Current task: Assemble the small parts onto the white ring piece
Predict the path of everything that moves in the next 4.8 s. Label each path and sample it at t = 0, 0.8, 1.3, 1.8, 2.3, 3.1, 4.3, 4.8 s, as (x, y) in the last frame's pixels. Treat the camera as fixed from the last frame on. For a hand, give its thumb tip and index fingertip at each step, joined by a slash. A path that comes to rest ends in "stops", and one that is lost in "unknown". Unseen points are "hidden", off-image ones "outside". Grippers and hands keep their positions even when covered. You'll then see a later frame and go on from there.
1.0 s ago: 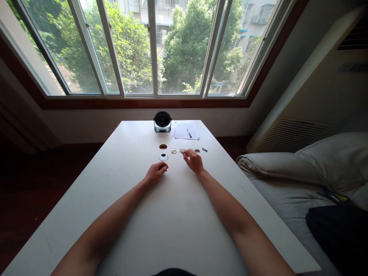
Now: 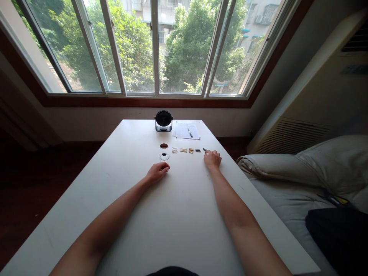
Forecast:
left hand: (168, 169)/(169, 170) (160, 166)/(160, 163) (163, 170)/(162, 160) (163, 177)/(162, 162) (164, 177)/(163, 163) (163, 175)/(162, 161) (161, 172)/(162, 164) unknown
right hand: (207, 154)/(207, 152) (173, 167)/(172, 163) (170, 172)/(168, 163) (168, 180)/(167, 164) (167, 179)/(167, 164) unknown

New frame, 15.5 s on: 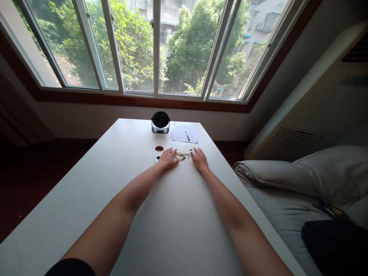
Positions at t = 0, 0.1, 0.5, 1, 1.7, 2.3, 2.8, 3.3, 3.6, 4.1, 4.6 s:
bunch of small white, tan and gray parts: (182, 156) (184, 156) (182, 158) (181, 165) (184, 171) (188, 178) (189, 180) (188, 181) (180, 183) (144, 173) (136, 170)
left hand: (179, 160)/(177, 150) (181, 161)/(179, 151) (184, 164)/(182, 152) (186, 171)/(183, 156) (190, 170)/(190, 163) (193, 185)/(197, 176) (192, 185)/(194, 183) (191, 186)/(192, 184) (181, 187)/(183, 186) (149, 175)/(150, 175) (142, 167)/(142, 167)
right hand: (192, 153)/(194, 148) (192, 152)/(195, 148) (186, 157)/(182, 154) (185, 158)/(181, 155) (206, 154)/(201, 155) (204, 153)/(199, 155) (204, 153)/(198, 156) (202, 154)/(197, 157) (197, 155)/(194, 157) (170, 164)/(168, 168) (158, 150)/(153, 156)

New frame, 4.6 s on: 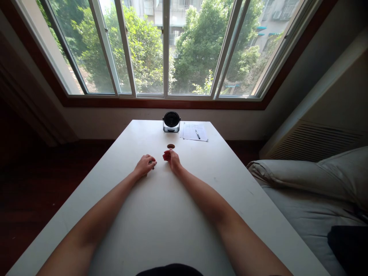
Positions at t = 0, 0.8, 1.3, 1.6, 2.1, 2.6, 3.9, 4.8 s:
bunch of small white, tan and gray parts: (152, 165) (148, 158) (147, 153) stops
left hand: (156, 162)/(156, 163) (151, 160)/(153, 158) (147, 152)/(149, 150) (145, 148)/(146, 149) (142, 157)/(144, 157) (147, 156)/(148, 152) (143, 156)/(142, 150) (139, 153)/(141, 149)
right hand: (171, 147)/(166, 152) (180, 156)/(177, 160) (178, 157)/(177, 161) stops

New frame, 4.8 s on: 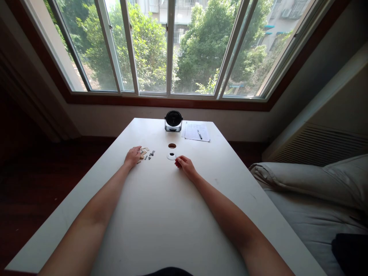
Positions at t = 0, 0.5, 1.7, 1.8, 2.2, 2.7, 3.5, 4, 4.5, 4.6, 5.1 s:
left hand: (140, 152)/(142, 147) (142, 153)/(144, 148) (145, 153)/(145, 150) (146, 154)/(146, 149) (152, 157)/(151, 149) (152, 156)/(151, 151) (153, 152)/(148, 147) (153, 152)/(150, 148) (151, 151)/(148, 147) stops

